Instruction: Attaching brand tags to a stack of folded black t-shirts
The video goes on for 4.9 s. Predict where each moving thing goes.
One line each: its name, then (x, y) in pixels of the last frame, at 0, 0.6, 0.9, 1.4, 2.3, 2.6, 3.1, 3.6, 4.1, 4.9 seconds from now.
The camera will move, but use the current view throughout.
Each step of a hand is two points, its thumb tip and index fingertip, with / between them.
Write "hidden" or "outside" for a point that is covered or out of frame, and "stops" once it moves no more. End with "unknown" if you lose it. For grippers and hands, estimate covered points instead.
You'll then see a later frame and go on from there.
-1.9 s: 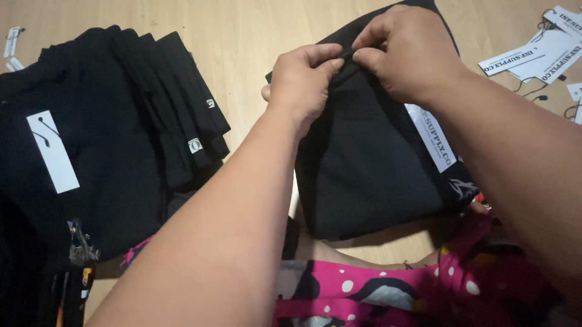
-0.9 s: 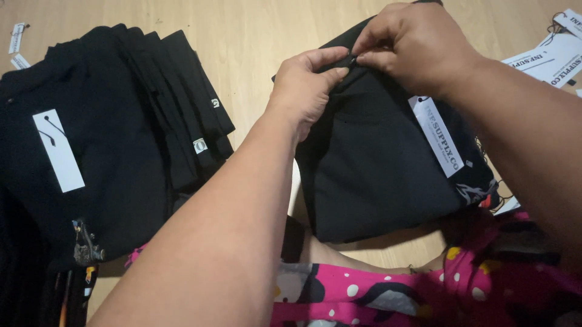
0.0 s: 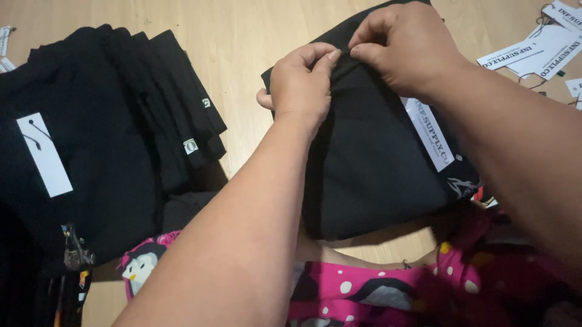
left hand: (335, 53)/(342, 59) (336, 62)/(332, 56) (339, 57)/(338, 57) (333, 60)/(338, 57) (335, 56)/(342, 65) (331, 56)/(339, 59) (334, 59)/(342, 60) (336, 57)/(346, 58) (341, 59)/(346, 61) (336, 64)/(337, 71)
right hand: (355, 49)/(354, 49) (348, 47)/(348, 55) (355, 48)/(353, 64) (347, 56)/(350, 59) (352, 49)/(347, 59) (356, 42)/(347, 37) (350, 41)/(354, 50) (352, 54)/(348, 54) (358, 58)/(344, 58) (359, 59)/(351, 63)

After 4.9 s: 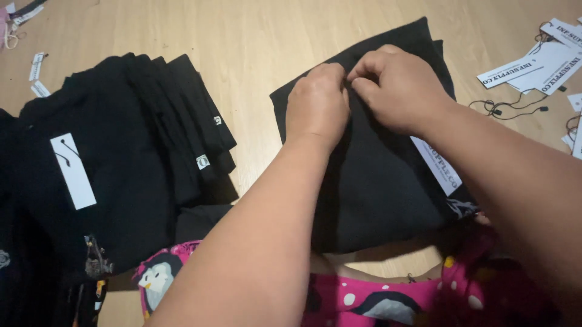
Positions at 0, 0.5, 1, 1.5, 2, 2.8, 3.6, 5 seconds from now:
left hand: (336, 86)/(338, 92) (348, 93)/(356, 100) (347, 90)/(358, 103) (334, 92)/(345, 104) (340, 79)/(340, 89) (337, 84)/(340, 88) (339, 68)/(343, 80) (343, 86)/(344, 103)
right hand: (357, 81)/(350, 85) (371, 84)/(368, 87) (368, 85)/(358, 88) (352, 83)/(352, 85) (369, 76)/(360, 82) (357, 79)/(351, 79) (356, 79)/(351, 83) (359, 90)/(355, 88)

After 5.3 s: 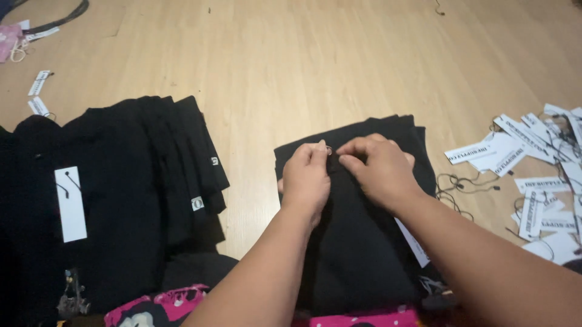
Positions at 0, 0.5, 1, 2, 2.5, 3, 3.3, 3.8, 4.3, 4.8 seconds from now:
white brand tag with black string: (412, 241) (412, 241) (412, 241) (382, 196) (388, 232) (369, 212) (367, 212) (375, 209) (362, 207) (340, 190)
left hand: (320, 143)/(332, 154) (343, 161)/(348, 166) (346, 177)/(351, 168) (339, 187)/(348, 189) (358, 185)/(365, 189) (353, 195)/(358, 194) (329, 206)/(340, 205) (339, 213)/(348, 213) (336, 195)/(340, 197) (334, 184)/(337, 184)
right hand: (344, 157)/(342, 155) (355, 167)/(359, 151) (364, 181)/(374, 167) (369, 198)/(371, 176) (376, 198)/(370, 179) (367, 185)/(355, 160) (368, 194)/(364, 179) (375, 182)/(373, 171) (365, 165)/(366, 161) (341, 181)/(337, 174)

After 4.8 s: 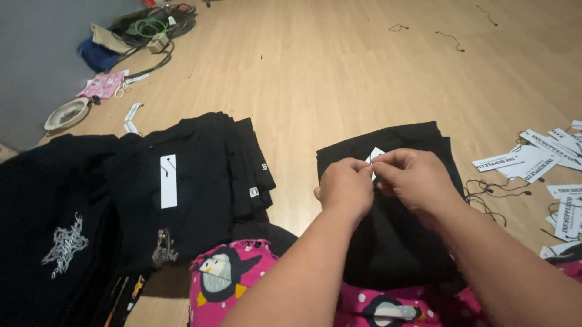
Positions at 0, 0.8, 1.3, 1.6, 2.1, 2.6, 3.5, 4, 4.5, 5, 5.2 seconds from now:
white brand tag with black string: (374, 167) (378, 165) (377, 169) (377, 169) (377, 173) (379, 159) (379, 169) (382, 164) (381, 154) (376, 171) (386, 158)
left hand: (368, 168)/(371, 171) (376, 162)/(380, 164) (373, 158)/(376, 159) (368, 158)/(376, 163) (372, 162)/(377, 163) (371, 156)/(378, 163) (366, 164)/(378, 175) (375, 155)/(382, 161) (376, 156)/(381, 163) (374, 144)/(381, 151) (378, 138)/(385, 152)
right hand: (374, 169)/(371, 166) (393, 160)/(386, 167) (377, 161)/(378, 159) (376, 157)/(378, 153) (377, 163)/(380, 155) (376, 161)/(379, 152) (383, 164)/(378, 157) (388, 152)/(389, 147) (374, 161)/(378, 155) (394, 146)/(394, 139) (404, 143)/(406, 134)

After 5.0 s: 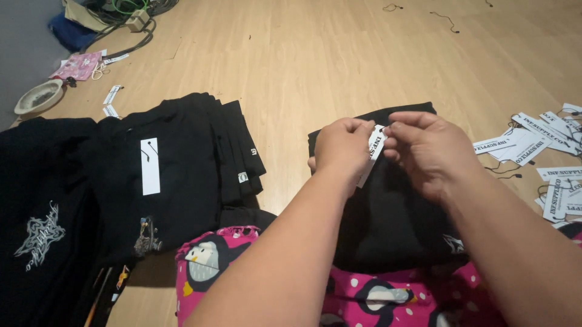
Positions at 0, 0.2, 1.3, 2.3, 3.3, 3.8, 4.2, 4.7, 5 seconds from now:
white brand tag with black string: (372, 153) (383, 140) (388, 138) (376, 147) (367, 164) (371, 162) (372, 159) (368, 163) (366, 164)
left hand: (370, 125)/(377, 132) (374, 119)/(381, 134) (381, 114)/(387, 124) (370, 139)/(377, 145) (359, 137)/(369, 143) (364, 129)/(372, 144) (365, 134)/(371, 142) (370, 143)/(368, 148) (364, 135)/(366, 142)
right hand: (390, 127)/(390, 120) (400, 125)/(403, 116) (395, 122)/(406, 112) (382, 143)/(377, 133) (375, 137)/(369, 129) (369, 136)/(373, 131) (385, 138)/(380, 123) (381, 140)/(372, 134) (379, 136)/(370, 133)

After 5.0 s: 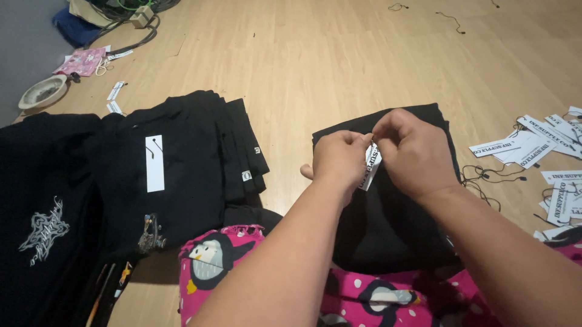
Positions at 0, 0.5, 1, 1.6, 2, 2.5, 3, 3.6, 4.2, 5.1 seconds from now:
folded black t-shirt with white logo: (391, 188) (391, 188) (391, 188) (391, 188) (391, 188) (389, 188) (388, 188) (386, 180) (195, 149) (157, 167)
white brand tag with black string: (371, 163) (377, 153) (380, 152) (371, 161) (372, 161) (372, 161) (375, 160) (375, 151) (192, 123) (128, 155)
left hand: (370, 135)/(371, 142) (365, 144)/(369, 145) (383, 140)/(380, 142) (384, 139)/(379, 140) (349, 167)/(329, 152) (355, 198)/(331, 197) (343, 186)/(330, 196) (328, 162)/(324, 165) (141, 146)/(126, 140) (122, 203)/(114, 193)
right hand: (384, 136)/(375, 133) (382, 141)/(376, 133) (387, 143)/(378, 132) (379, 137)/(379, 130) (405, 157)/(399, 145) (392, 173)/(448, 156) (407, 178)/(450, 171) (412, 181)/(440, 191) (249, 138)/(271, 136) (215, 192)/(243, 199)

